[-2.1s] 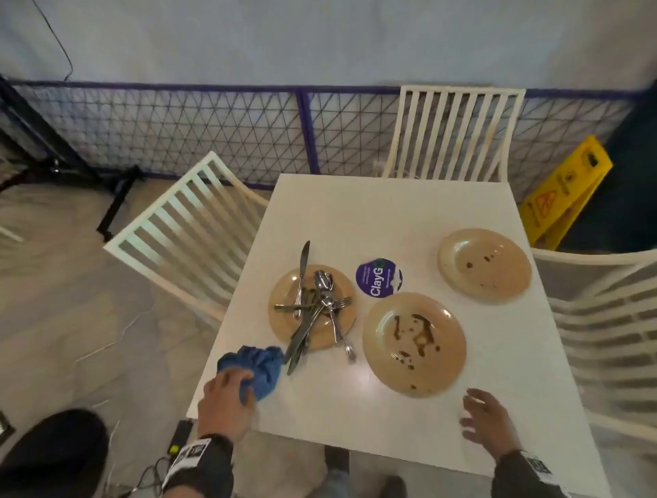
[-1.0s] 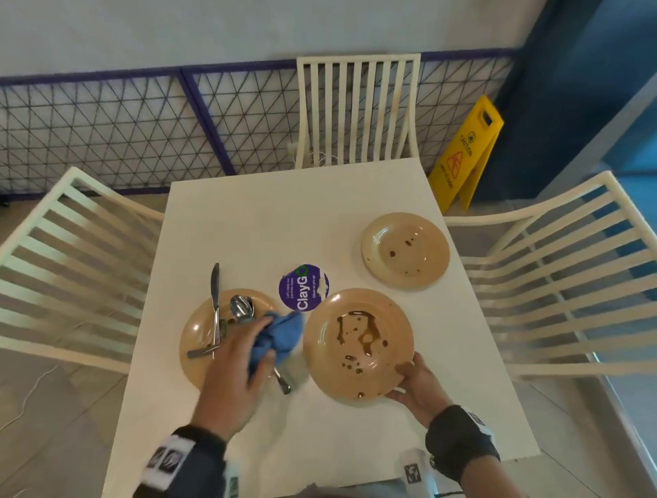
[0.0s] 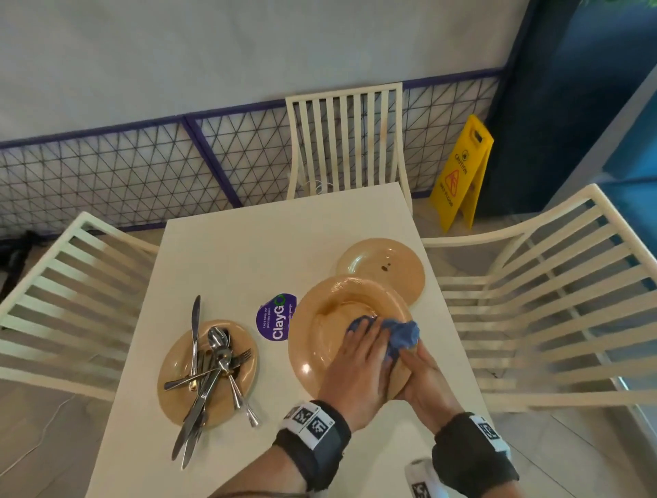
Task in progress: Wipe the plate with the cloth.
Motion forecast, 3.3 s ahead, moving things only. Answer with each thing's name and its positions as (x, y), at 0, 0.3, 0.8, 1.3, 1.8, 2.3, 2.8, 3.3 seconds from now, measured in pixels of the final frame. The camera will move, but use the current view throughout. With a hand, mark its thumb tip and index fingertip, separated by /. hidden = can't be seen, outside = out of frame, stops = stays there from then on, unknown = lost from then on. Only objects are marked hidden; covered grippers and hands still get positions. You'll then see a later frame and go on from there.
blue cloth: (390, 335) (331, 330) (332, 340) (341, 343) (372, 358) (364, 355) (378, 346) (389, 322)
tan plate: (350, 338) (354, 355) (358, 346) (362, 333) (352, 342) (356, 324) (352, 329) (352, 310)
left hand: (386, 357)/(387, 327) (318, 355)/(321, 324) (315, 369)/(320, 337) (325, 380)/(335, 346) (355, 389)/(361, 350) (354, 389)/(366, 355) (374, 379)/(384, 346) (387, 355)/(390, 316)
right hand: (398, 344)/(387, 326) (399, 349)/(388, 333) (408, 334)/(395, 320) (416, 315)/(400, 304) (407, 325)/(391, 312) (412, 302)/(395, 290) (407, 307)/(390, 298) (410, 298)/(390, 291)

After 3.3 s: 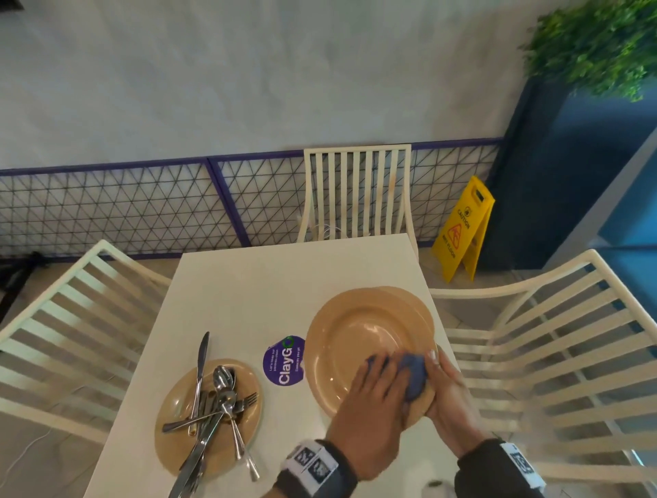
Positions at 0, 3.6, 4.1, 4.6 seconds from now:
blue cloth: (406, 375) (228, 375) (241, 385) (254, 395)
tan plate: (370, 359) (307, 310) (302, 296) (302, 294)
left hand: (403, 410)/(406, 368) (200, 358)/(207, 343) unknown
right hand: (427, 351)/(407, 342) (343, 317)/(345, 313) (323, 312)/(332, 309) (368, 334)/(366, 329)

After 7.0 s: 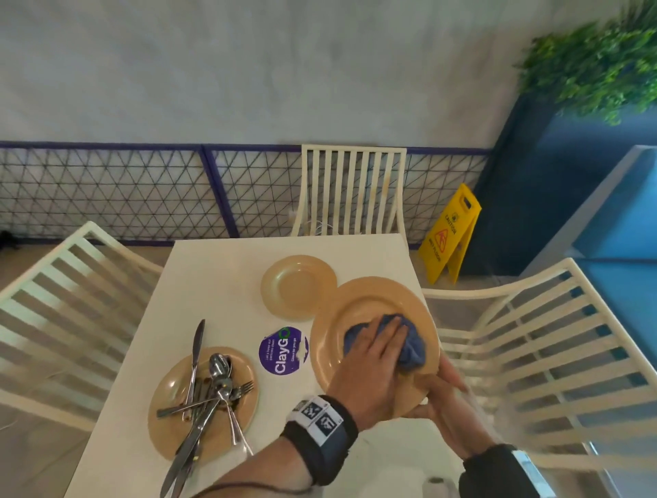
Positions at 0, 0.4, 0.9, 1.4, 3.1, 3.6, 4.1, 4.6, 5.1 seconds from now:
blue cloth: (395, 342) (351, 317) (337, 317) (343, 323) hidden hidden (324, 385) (260, 441) (208, 471)
tan plate: (375, 347) (370, 363) (372, 349) (382, 343) hidden hidden (371, 367) (385, 369) (373, 335)
left hand: (396, 376)/(402, 327) (341, 345)/(351, 299) (331, 341)/(343, 298) (334, 343)/(351, 303) unknown
right hand: (416, 377)/(409, 339) (410, 391)/(403, 352) (409, 377)/(401, 341) (419, 364)/(412, 336) unknown

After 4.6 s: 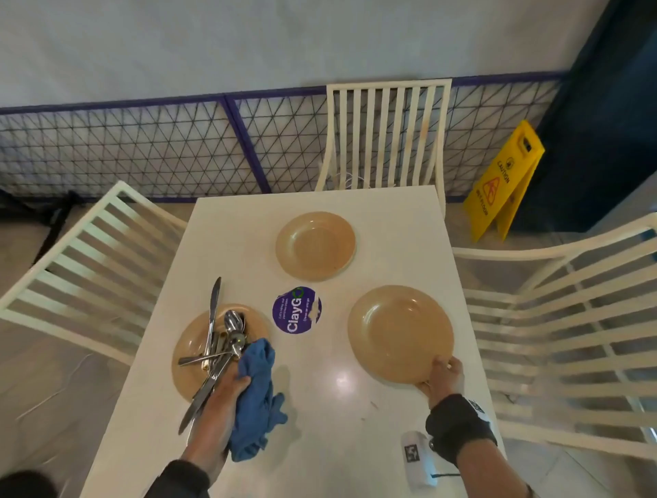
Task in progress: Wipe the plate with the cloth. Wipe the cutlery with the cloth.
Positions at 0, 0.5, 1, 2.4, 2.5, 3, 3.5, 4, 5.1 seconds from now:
blue cloth: (256, 400) (213, 420) (150, 415) (238, 345) (234, 336) (257, 335) (304, 374) (287, 423) (182, 410)
tan plate: (400, 335) (389, 299) stops
metal spoon: (243, 365) (243, 365) (234, 374) (228, 349) (239, 375) (270, 373) (297, 358) (317, 372) (330, 419)
left hand: (253, 378)/(261, 372) (211, 396)/(223, 413) (143, 401)/(159, 402) (237, 311)/(250, 321) (236, 303)/(249, 309) (267, 301)/(267, 311) (313, 350)/(315, 358) (313, 400)/(297, 416) (200, 377)/(207, 381)
right hand: (436, 357)/(439, 353) (400, 342)/(403, 334) (251, 393)/(262, 394) (261, 398)/(251, 414) (266, 407)/(253, 423) (300, 419)/(287, 436) (323, 404)/(310, 416) (338, 341)/(332, 343) (342, 390)/(342, 401)

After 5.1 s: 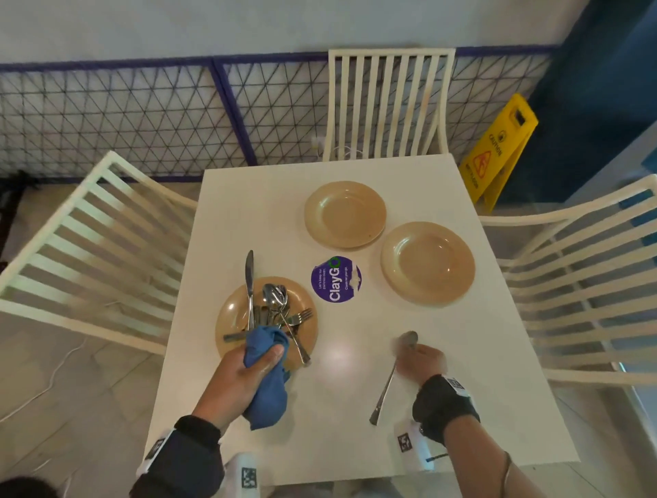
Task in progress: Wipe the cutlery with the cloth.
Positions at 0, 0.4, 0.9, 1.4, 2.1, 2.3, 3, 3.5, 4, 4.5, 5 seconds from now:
blue cloth: (267, 378) (223, 371) (212, 365) (230, 350) (292, 300) (325, 319) (344, 307) (350, 318) (347, 362) (328, 361) (243, 370)
metal spoon: (286, 324) (286, 324) (284, 321) (278, 320) (317, 342) (343, 346) (360, 333) (353, 321) (371, 310) (350, 328) (357, 361)
left hand: (283, 343)/(283, 348) (227, 340)/(232, 344) (215, 335)/(220, 345) (223, 323)/(234, 328) (296, 275)/(291, 278) (335, 287)/(318, 287) (360, 271)/(329, 307) (348, 275)/(355, 296) (375, 334)/(356, 357) (359, 330)/(329, 348) (266, 338)/(261, 347)
right hand: (396, 351)/(401, 360) (386, 337)/(413, 330) (291, 343)/(298, 336) (283, 341)/(280, 347) (330, 372)/(330, 382) (348, 365)/(349, 376) (397, 360)/(383, 373) (369, 347)/(369, 366) (397, 269)/(389, 279) (377, 294)/(370, 302) (376, 323)/(372, 333)

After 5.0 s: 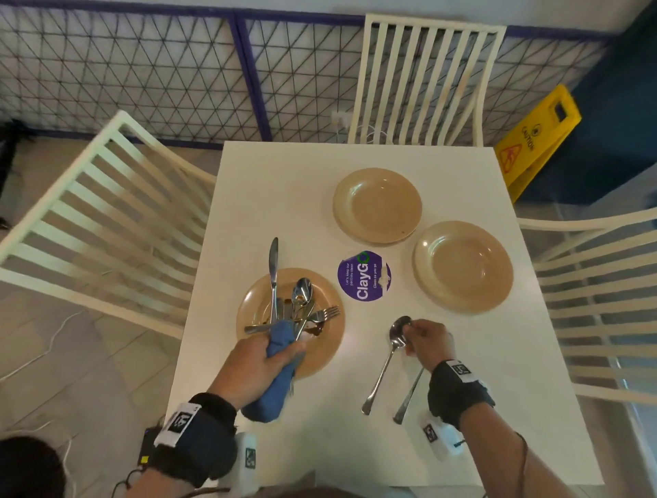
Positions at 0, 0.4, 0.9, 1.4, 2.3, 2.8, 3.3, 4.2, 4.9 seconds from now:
blue cloth: (274, 374) (238, 385) (227, 389) (232, 369) (344, 339) (347, 345) (388, 316) (398, 318) (424, 381)
metal fork: (293, 322) (293, 322) (290, 320) (293, 303) (359, 324) (426, 305) (406, 336) (435, 357) (442, 390)
left hand: (300, 341)/(292, 349) (254, 352)/(248, 368) (242, 355)/(236, 373) (248, 337)/(247, 351) (367, 307)/(357, 329) (367, 314)/(353, 336) (395, 267)/(395, 276) (404, 279)/(402, 297) (450, 345)/(439, 367)
right hand: (408, 328)/(403, 339) (404, 327)/(403, 313) (330, 310)/(340, 313) (346, 294)/(341, 294) (397, 269)/(395, 269) (456, 236)/(452, 237) (431, 280)/(426, 284) (437, 377)/(427, 402) (458, 337)/(443, 333)

